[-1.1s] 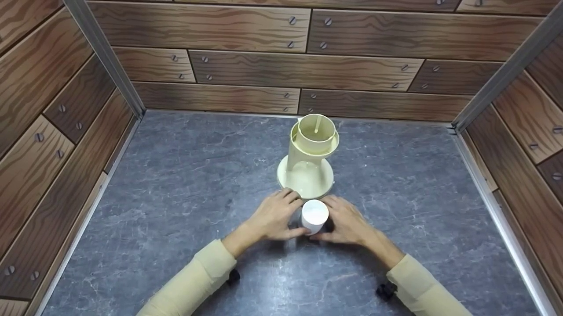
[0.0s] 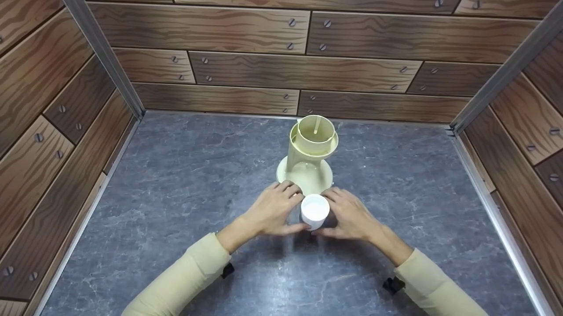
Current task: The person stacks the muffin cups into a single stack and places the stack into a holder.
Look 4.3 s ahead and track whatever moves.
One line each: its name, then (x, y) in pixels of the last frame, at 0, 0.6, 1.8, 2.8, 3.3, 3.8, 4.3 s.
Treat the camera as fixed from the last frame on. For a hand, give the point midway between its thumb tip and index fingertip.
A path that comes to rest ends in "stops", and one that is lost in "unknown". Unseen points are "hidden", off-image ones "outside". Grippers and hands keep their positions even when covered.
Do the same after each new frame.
stack of white muffin cups: (314, 212) (315, 200) (321, 172) (325, 147) (325, 135) (326, 125) (325, 119)
left hand: (313, 216) (314, 206) (319, 178) (320, 156) (319, 145) (320, 136) (319, 131)
right hand: (321, 219) (323, 208) (327, 181) (330, 158) (329, 147) (330, 137) (330, 132)

